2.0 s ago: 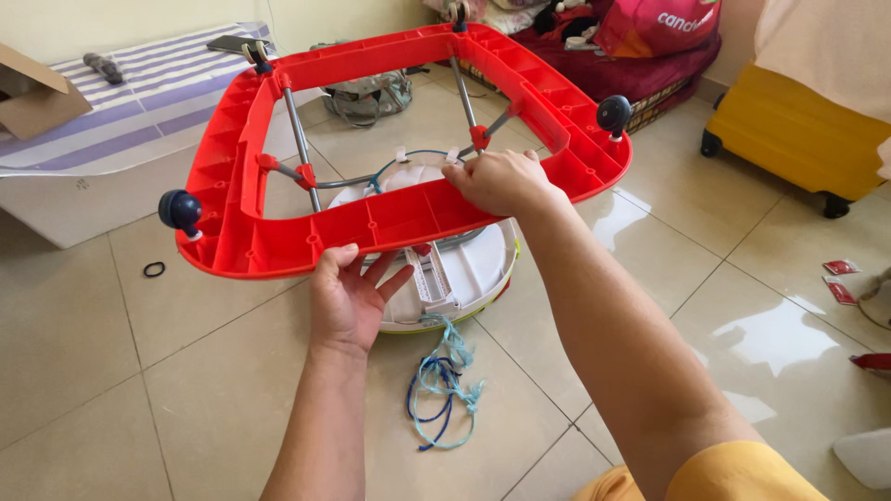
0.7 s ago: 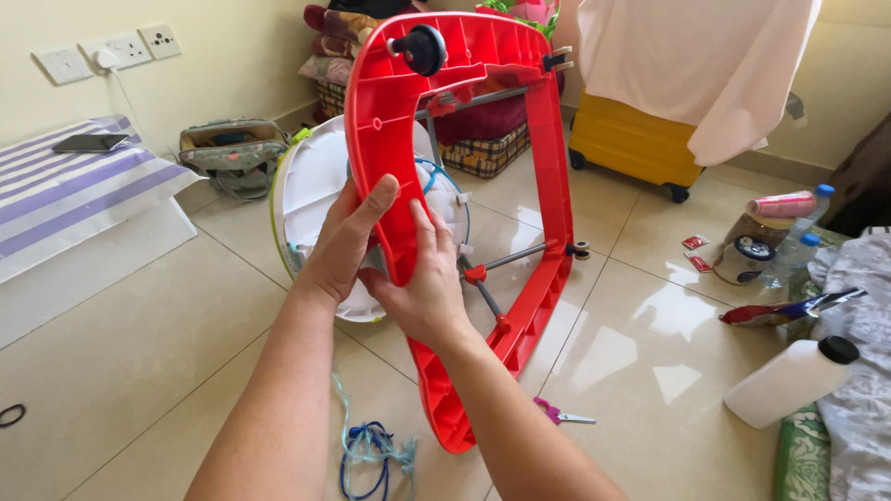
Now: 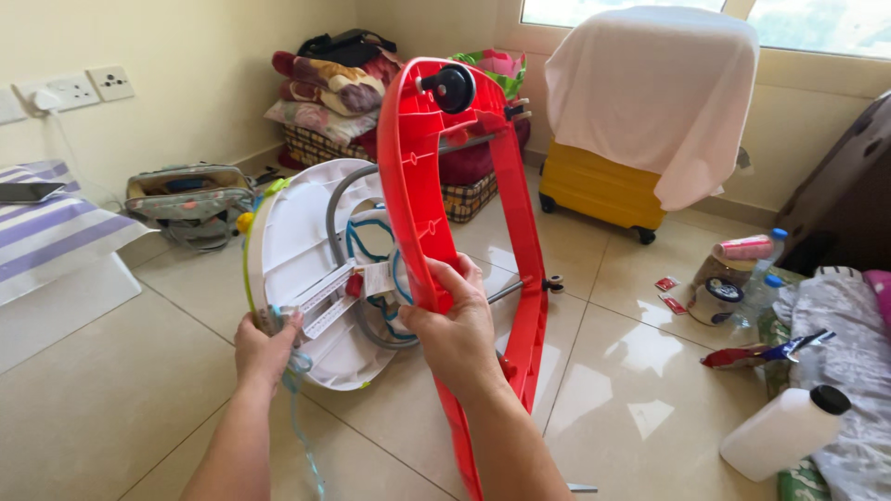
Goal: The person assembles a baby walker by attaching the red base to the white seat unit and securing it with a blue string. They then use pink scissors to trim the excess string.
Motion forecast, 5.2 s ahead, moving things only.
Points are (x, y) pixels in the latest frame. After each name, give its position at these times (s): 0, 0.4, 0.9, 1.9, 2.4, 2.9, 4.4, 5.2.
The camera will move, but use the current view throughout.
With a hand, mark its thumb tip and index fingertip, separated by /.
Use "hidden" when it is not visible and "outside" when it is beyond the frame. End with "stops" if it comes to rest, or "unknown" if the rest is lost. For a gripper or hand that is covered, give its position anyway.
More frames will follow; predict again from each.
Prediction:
red and white baby walker with green toy tray: (404, 264) (410, 267) (394, 264) (443, 270) (451, 268) (451, 257) (486, 287) (495, 328)
light blue string: (295, 390) (303, 400) (296, 406) (342, 422) (362, 450) (363, 443) (356, 440) (346, 462)
left hand: (298, 317)/(270, 319) (310, 327)/(267, 317) (299, 335)/(245, 316) (334, 325)/(256, 277) (343, 339)/(258, 291) (345, 345)/(262, 295) (339, 359)/(266, 269) (302, 325)/(208, 296)
right hand: (403, 312)/(411, 262) (421, 332)/(434, 281) (435, 383)/(454, 341) (552, 414)/(629, 406) (509, 398)/(557, 368) (390, 299)/(409, 273) (379, 267)/(367, 297) (382, 276)/(363, 304)

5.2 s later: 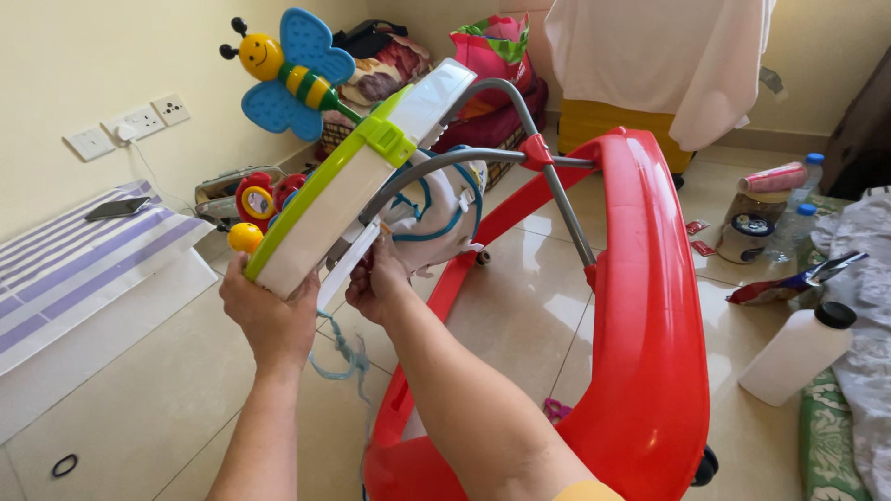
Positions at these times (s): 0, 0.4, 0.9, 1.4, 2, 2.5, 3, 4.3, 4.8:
left hand: (312, 269)/(237, 250) (307, 270)/(243, 253) (301, 272)/(238, 256) (304, 274)/(240, 259) (314, 270)/(248, 252) (314, 268)/(247, 252) (331, 281)/(247, 255) (332, 277)/(265, 235) (322, 274)/(276, 229)
right hand: (384, 232)/(369, 256) (379, 233)/(361, 255) (381, 232)/(365, 240) (369, 220)/(355, 243) (385, 226)/(362, 249) (381, 235)/(359, 247) (376, 230)/(353, 246) (380, 217)/(359, 237) (373, 198)/(366, 240)

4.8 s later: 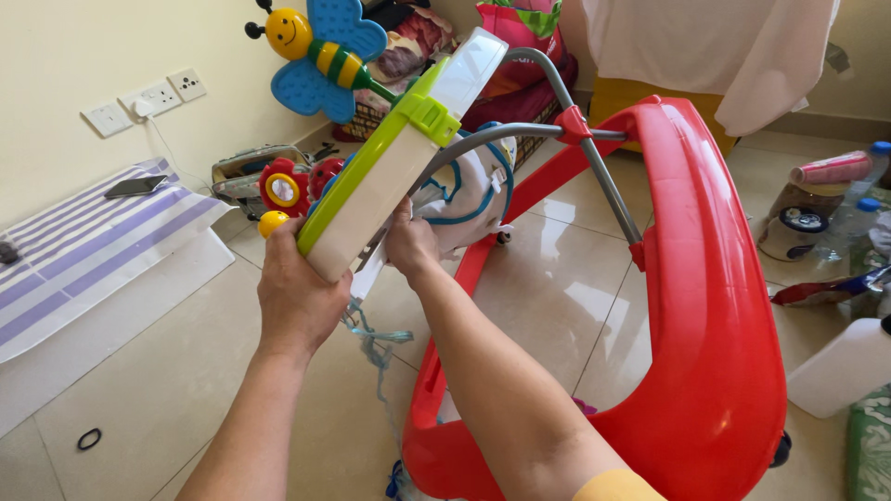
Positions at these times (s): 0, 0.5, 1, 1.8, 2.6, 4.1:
red and white baby walker with green toy tray: (522, 248) (518, 246) (511, 253) (487, 250) (447, 237) (463, 229)
light blue string: (373, 348) (382, 346) (364, 353) (335, 352) (329, 354) (349, 347)
left hand: (348, 268)/(300, 220) (341, 253)/(287, 212) (328, 271)/(275, 232) (303, 262)/(247, 235) (281, 277)/(226, 261) (286, 258)/(243, 250)
right hand: (401, 186)/(392, 230) (397, 191)/(382, 248) (403, 222)/(381, 245) (381, 247)/(361, 253) (358, 237)/(342, 260) (361, 217)/(342, 238)

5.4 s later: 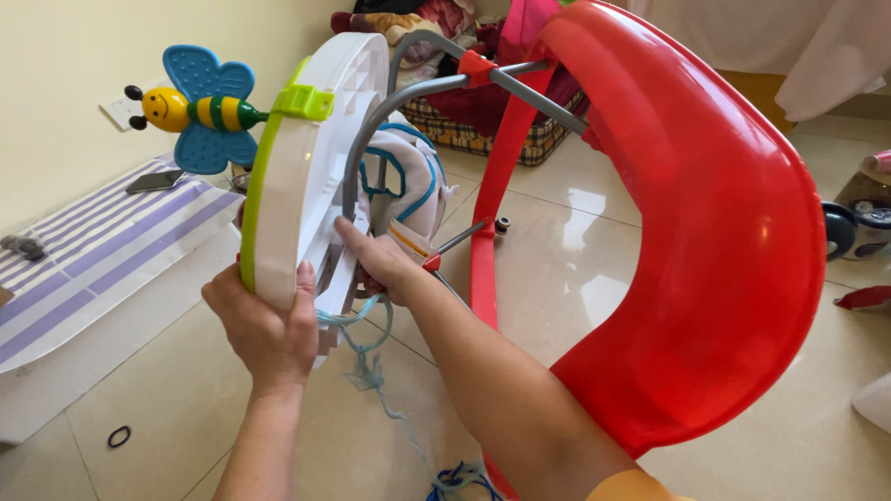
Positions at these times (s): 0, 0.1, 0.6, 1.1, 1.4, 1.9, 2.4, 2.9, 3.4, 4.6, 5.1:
red and white baby walker with green toy tray: (487, 216) (493, 217) (495, 227) (484, 232) (478, 232) (477, 228) (485, 231) (468, 237) (523, 262) (495, 253) (497, 284)
light blue string: (366, 369) (363, 374) (373, 403) (373, 410) (372, 411) (376, 405) (380, 406) (397, 420) (407, 424) (427, 386) (485, 432)
left hand: (307, 266)/(251, 259) (308, 273)/(252, 263) (311, 314)/(256, 291) (315, 323)/(259, 302) (319, 324)/(259, 309) (315, 330)/(257, 316) (319, 332)/(254, 310) (332, 339)/(275, 317) (377, 300)/(315, 243) (456, 295)/(437, 199) (501, 342)/(499, 268)
right hand: (340, 220)/(353, 266) (330, 227)/(347, 269) (344, 238)/(368, 283) (344, 250)/(361, 279) (339, 254)/(362, 298) (339, 253)/(358, 299) (342, 249)/(360, 298) (359, 285)/(374, 323) (396, 262)/(401, 279) (440, 235)/(403, 230) (482, 288)/(463, 262)

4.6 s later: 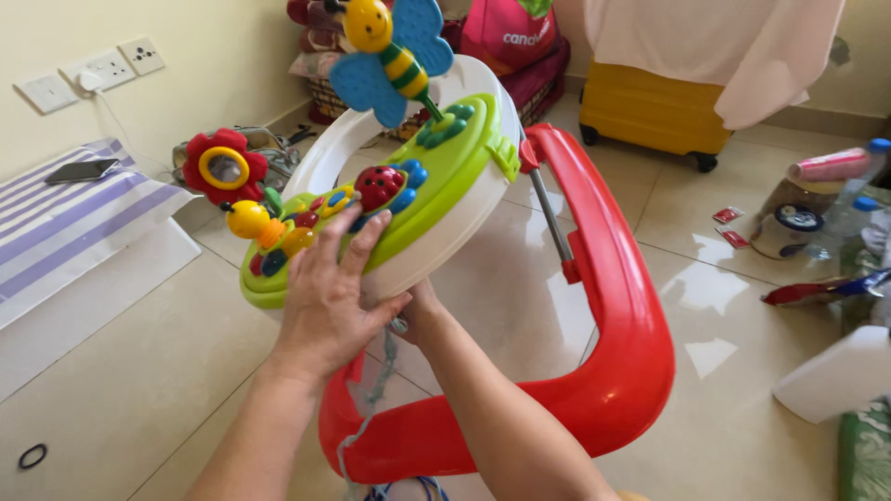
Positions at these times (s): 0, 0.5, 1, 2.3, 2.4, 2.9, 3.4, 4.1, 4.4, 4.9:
red and white baby walker with green toy tray: (445, 257) (450, 286) (448, 297) (440, 327) (440, 327) (437, 328) (432, 319) (433, 302) stops
light blue string: (373, 394) (434, 433) (449, 445) (445, 476) (449, 474) (477, 461) (477, 461) (480, 438) (473, 438) (485, 441)
left hand: (405, 301)/(382, 209) (453, 343)/(449, 272) (461, 376)/(463, 305) (432, 407)/(368, 361) (422, 410)/(365, 371) (421, 436)/(386, 406) (416, 420)/(369, 389) (419, 426)/(400, 385) (437, 434)/(420, 395) (425, 416)/(393, 376)
right hand: (393, 239)/(357, 234) (438, 290)/(419, 265) (449, 325)/(433, 304) (467, 419)/(445, 432) (463, 435)/(456, 440) (516, 397)/(520, 397) (486, 371)/(486, 373) (459, 388)/(482, 374) (472, 398)/(473, 393) (491, 353)/(484, 371)

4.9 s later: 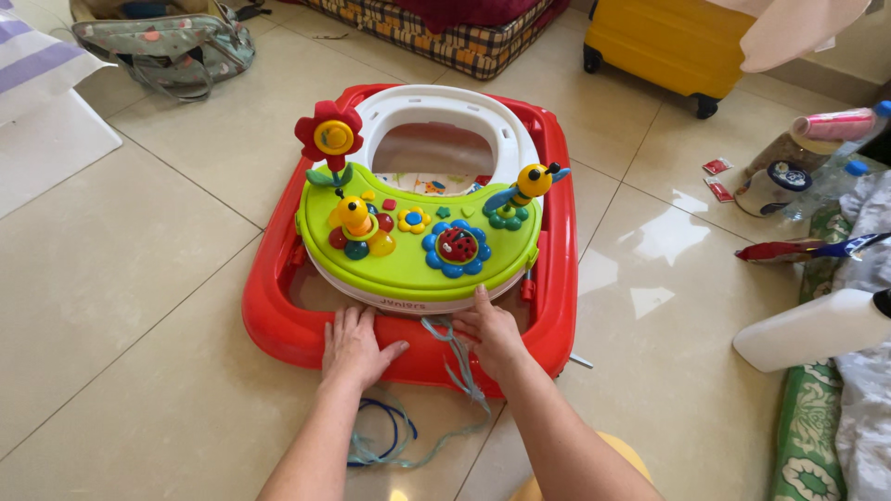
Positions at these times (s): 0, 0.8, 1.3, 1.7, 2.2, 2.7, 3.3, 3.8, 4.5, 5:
red and white baby walker with green toy tray: (420, 234) (418, 242) (419, 247) (409, 227) (418, 226) (426, 241) (411, 245) (404, 237) (406, 221) (396, 184)
light blue string: (462, 373) (448, 381) (457, 381) (425, 380) (427, 381) (465, 384) (425, 398) (465, 487) stops
left hand: (405, 346)/(372, 302) (428, 341)/(417, 322) (450, 365)/(439, 341) (440, 382)/(428, 359) (450, 400)/(437, 366) (436, 348)/(426, 320) (441, 375)/(400, 337) (394, 310)/(380, 295) (398, 193)/(406, 180) (393, 118)/(402, 106)
right hand: (480, 289)/(467, 305) (494, 280)/(469, 298) (503, 273)/(473, 290) (507, 286)/(476, 300) (512, 280)/(484, 297) (511, 285)/(481, 302) (507, 278)/(470, 297) (532, 272)/(479, 293) (568, 174)/(529, 190) (567, 24)/(544, 53)

